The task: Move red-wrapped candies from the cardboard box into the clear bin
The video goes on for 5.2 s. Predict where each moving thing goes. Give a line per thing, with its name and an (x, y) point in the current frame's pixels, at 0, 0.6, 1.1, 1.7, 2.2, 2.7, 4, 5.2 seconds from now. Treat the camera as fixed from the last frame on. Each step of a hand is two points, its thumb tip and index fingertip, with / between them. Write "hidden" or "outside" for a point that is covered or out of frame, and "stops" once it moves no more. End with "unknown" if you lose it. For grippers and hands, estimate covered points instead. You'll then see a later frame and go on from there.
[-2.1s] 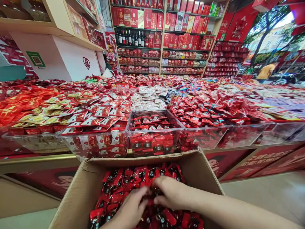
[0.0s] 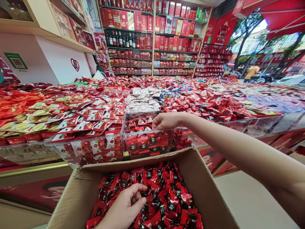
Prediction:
red-wrapped candy: hidden hidden hidden hidden hidden (141, 201) (152, 150) hidden
left hand: (146, 197)/(148, 192) (146, 201)/(148, 198) (144, 206)/(147, 203) (142, 208)/(146, 204) (138, 218)/(144, 209) outside/(142, 226) (138, 178)/(139, 175) (144, 187)/(146, 185)
right hand: (155, 134)/(155, 135) (153, 137)/(154, 136) (133, 121)/(135, 132) (125, 128)/(129, 137) (125, 130)/(132, 136) (148, 213)/(150, 206) (163, 149)/(158, 148) (164, 139)/(163, 136)

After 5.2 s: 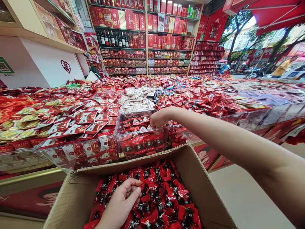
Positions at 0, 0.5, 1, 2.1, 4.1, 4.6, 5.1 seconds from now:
left hand: (140, 187)/(142, 185) (140, 208)/(143, 203) (144, 223)/(144, 217) (133, 180)/(132, 170) unknown
right hand: (158, 138)/(157, 135) (156, 123)/(154, 126) (157, 222)/(159, 207) (140, 189)/(135, 177) (128, 138)/(127, 136) (117, 123)/(124, 123) (153, 215)/(153, 207)

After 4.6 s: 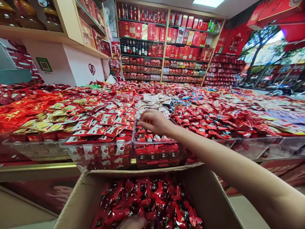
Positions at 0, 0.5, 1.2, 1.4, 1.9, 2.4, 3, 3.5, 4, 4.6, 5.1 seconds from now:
red-wrapped candy: hidden hidden (156, 201) (151, 201) (154, 191) (151, 194) (146, 193) hidden hidden hidden hidden
right hand: (139, 128)/(144, 129) outside/(163, 228) (153, 189)/(154, 204) (151, 193)/(151, 204) (160, 181)/(154, 178) (159, 192)/(155, 186) (161, 197)/(159, 200) (154, 130)/(154, 131) (152, 138)/(153, 137) (156, 136)/(153, 136) outside

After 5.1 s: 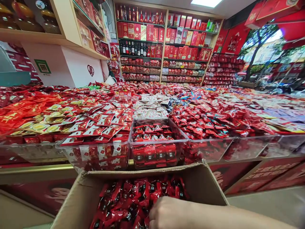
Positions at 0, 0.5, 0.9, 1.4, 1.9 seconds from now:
red-wrapped candy: hidden (148, 208) (149, 197) (148, 193) (149, 190)
right hand: outside (150, 219)/(153, 209) (148, 191)/(150, 195) (151, 183)/(153, 191) (152, 187)/(146, 178)

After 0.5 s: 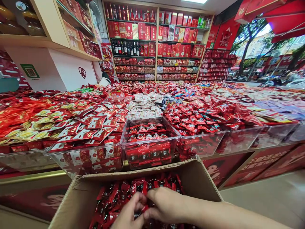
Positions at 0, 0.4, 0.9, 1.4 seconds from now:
red-wrapped candy: (144, 208) (143, 197) (142, 194) (142, 190)
right hand: (146, 219)/(150, 208) (143, 191)/(145, 195) (145, 183)/(148, 191) (145, 188)/(140, 179)

